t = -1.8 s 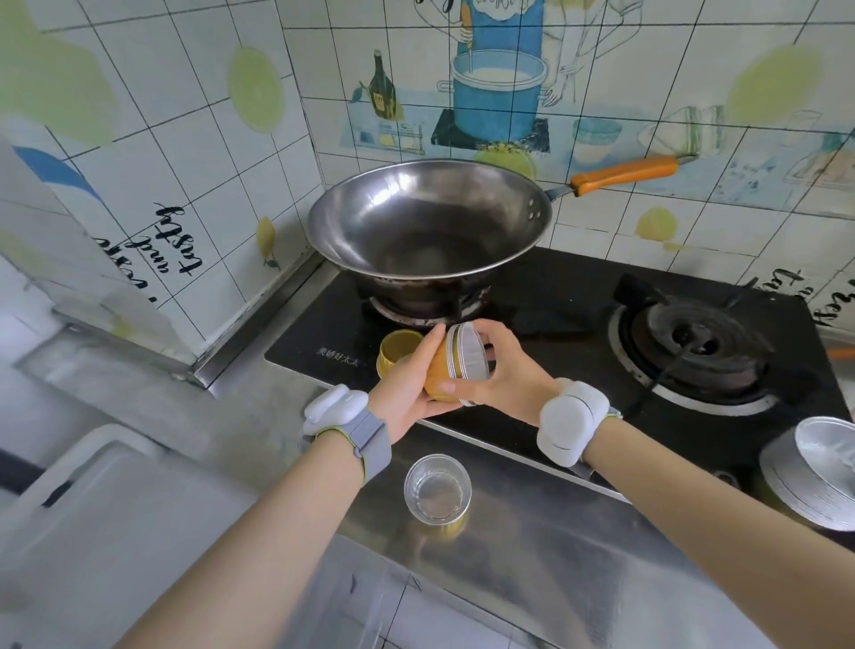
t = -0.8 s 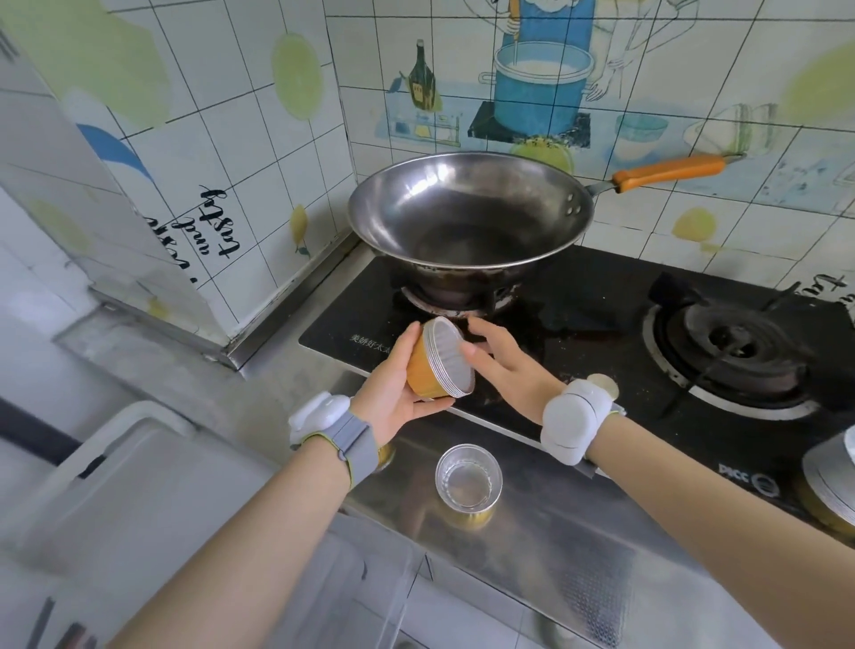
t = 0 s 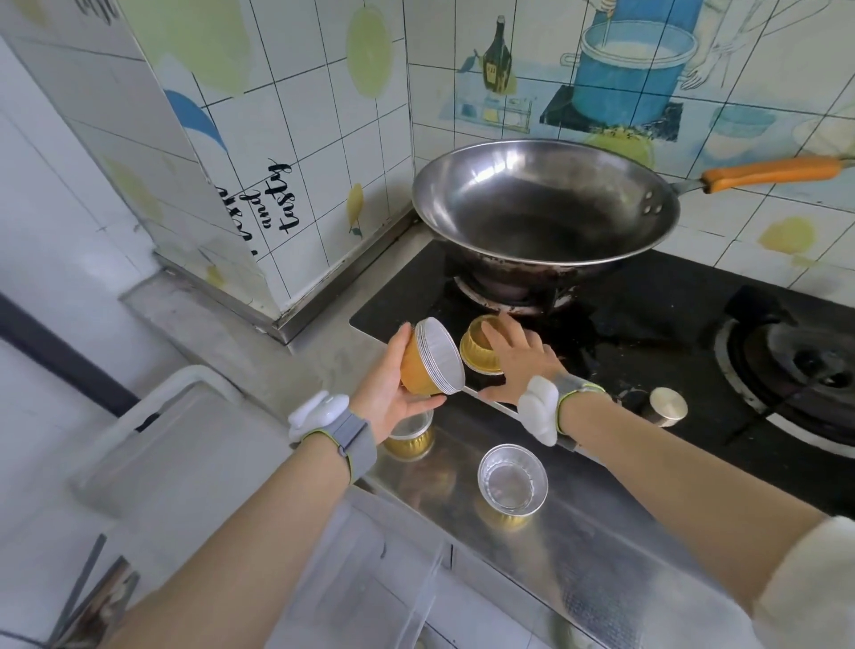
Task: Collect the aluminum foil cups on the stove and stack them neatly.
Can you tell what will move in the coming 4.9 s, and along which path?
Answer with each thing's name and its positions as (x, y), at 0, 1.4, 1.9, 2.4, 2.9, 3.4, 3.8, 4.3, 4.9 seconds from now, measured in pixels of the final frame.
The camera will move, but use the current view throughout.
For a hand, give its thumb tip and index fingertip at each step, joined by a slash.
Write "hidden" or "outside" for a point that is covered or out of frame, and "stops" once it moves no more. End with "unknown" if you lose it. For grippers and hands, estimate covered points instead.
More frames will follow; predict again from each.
stack of gold foil cups: (430, 359) (421, 362) (426, 361) (408, 372) (357, 392) (343, 404) (343, 408) (347, 417) (354, 424)
gold foil cup: (482, 344) (454, 341) (438, 357) hidden hidden hidden hidden hidden hidden
few nested gold foil cups: (409, 431) (409, 431) (409, 431) (409, 431) (409, 431) (413, 414) (411, 392) (415, 424) (385, 403)
left hand: (413, 325)/(425, 338) (407, 327)/(423, 339) (408, 332)/(433, 345) (387, 342)/(410, 358) (332, 364)/(352, 382) (318, 376)/(340, 392) (318, 382)/(338, 398) (325, 390)/(342, 409) (336, 392)/(359, 409)
right hand: (480, 392)/(482, 321) (459, 330)/(464, 336) (439, 338)/(443, 318) (429, 358)/(434, 340) (413, 427)/(406, 407) (413, 432)/(408, 425) (406, 398)/(407, 394) (413, 451)/(406, 436) (376, 428)/(370, 429)

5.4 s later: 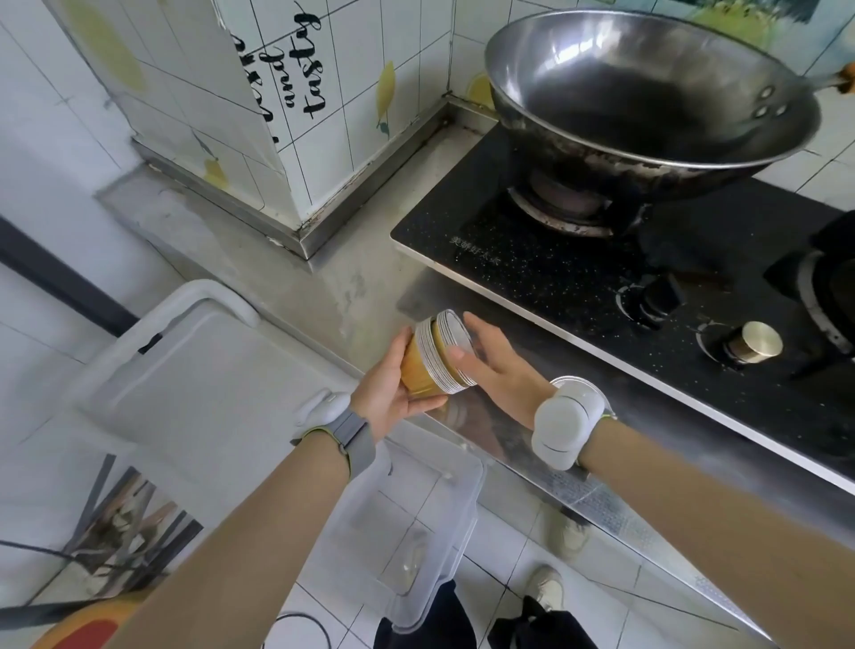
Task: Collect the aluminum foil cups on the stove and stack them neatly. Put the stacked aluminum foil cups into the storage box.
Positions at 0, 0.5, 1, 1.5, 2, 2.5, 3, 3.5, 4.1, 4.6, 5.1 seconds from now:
stack of gold foil cups: (430, 357) (505, 392) (545, 405) (502, 402) (499, 406) (523, 407) (555, 410) (587, 411) (588, 425) (558, 454) (490, 482)
gold foil cup: (580, 395) (580, 395) (580, 395) (571, 412) (565, 392) (546, 396) hidden hidden hidden hidden hidden
left hand: (412, 325)/(436, 347) (482, 353)/(512, 380) (518, 361)/(533, 381) (478, 368)/(493, 386) (475, 369)/(493, 391) (495, 369)/(521, 396) (524, 366)/(549, 396) (556, 361)/(578, 387) (553, 380)/(573, 396) (514, 426)/(530, 444) (463, 458)/(467, 471)
right hand: (444, 348)/(455, 309) (502, 414)/(518, 339) (556, 396)/(551, 347) (569, 456)/(559, 420) (577, 410)/(561, 393) (550, 434)/(532, 422) (576, 402)/(566, 357) (610, 413)/(597, 366) (605, 441)/(585, 439) (581, 464)/(566, 463) (505, 471)/(506, 478)

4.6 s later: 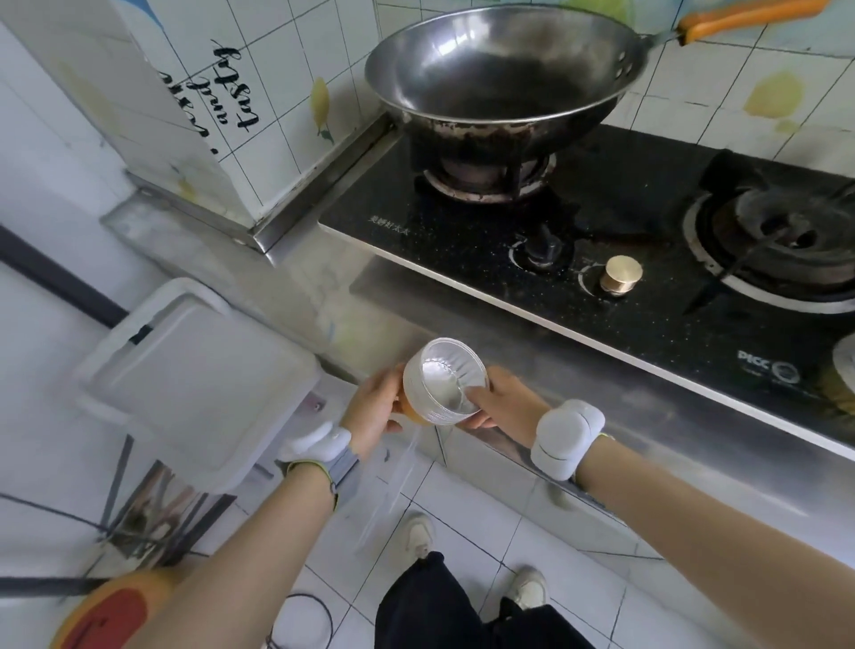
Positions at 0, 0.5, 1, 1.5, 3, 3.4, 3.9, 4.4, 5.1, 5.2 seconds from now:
stack of gold foil cups: (442, 383) (397, 415) (361, 431) (385, 445) stops
left hand: (403, 362)/(419, 377) (366, 394)/(379, 410) (332, 413)/(337, 427) (362, 436)/(366, 447) (357, 429)/(364, 427) (369, 385)/(380, 386) (459, 297)/(469, 303) (739, 293)/(735, 302) outside outside
right hand: (464, 391)/(460, 396) (406, 405)/(413, 414) (376, 412)/(383, 420) (393, 425)/(397, 430) (391, 420)/(392, 436) (400, 393)/(400, 407) (499, 323)/(492, 332) (842, 311)/(799, 308) outside outside

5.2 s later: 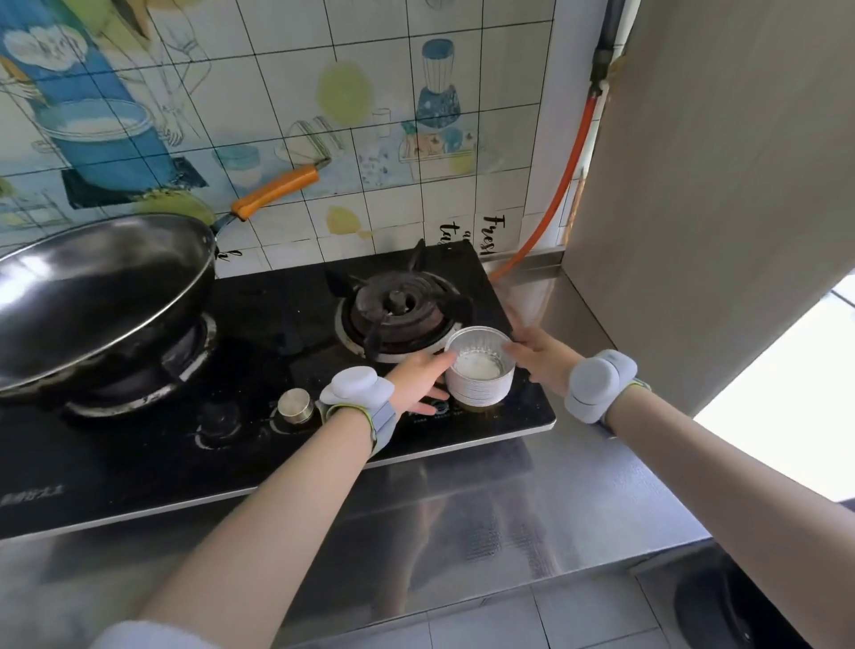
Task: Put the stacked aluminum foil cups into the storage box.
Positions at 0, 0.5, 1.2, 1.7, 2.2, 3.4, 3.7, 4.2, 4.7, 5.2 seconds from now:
tall stack of foil cups: (480, 368) (466, 375) (291, 433) (110, 585) outside outside outside outside stops
left hand: (457, 350)/(453, 358) (445, 374)/(447, 395) (259, 438)/(270, 455) (70, 602)/(82, 621) outside outside outside outside outside outside
right hand: (498, 343)/(503, 342) (480, 361)/(485, 364) (312, 411)/(319, 409) (157, 527)/(177, 522) outside outside outside outside outside outside

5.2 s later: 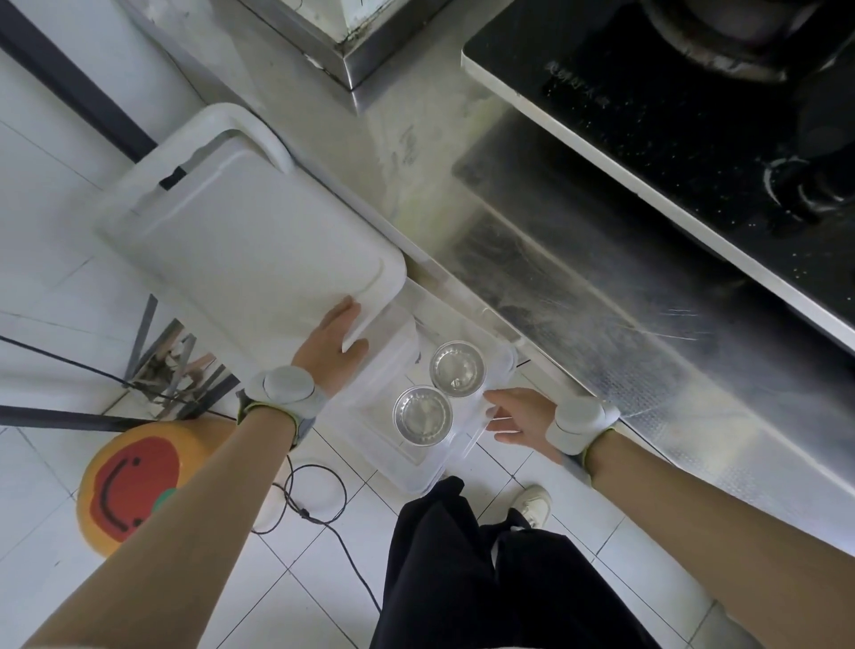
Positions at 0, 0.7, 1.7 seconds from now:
clear plastic storage drawer: (414, 388) (380, 357) (368, 349)
right hand: (482, 393)/(480, 401) (424, 352)/(425, 367) (380, 297)/(370, 316)

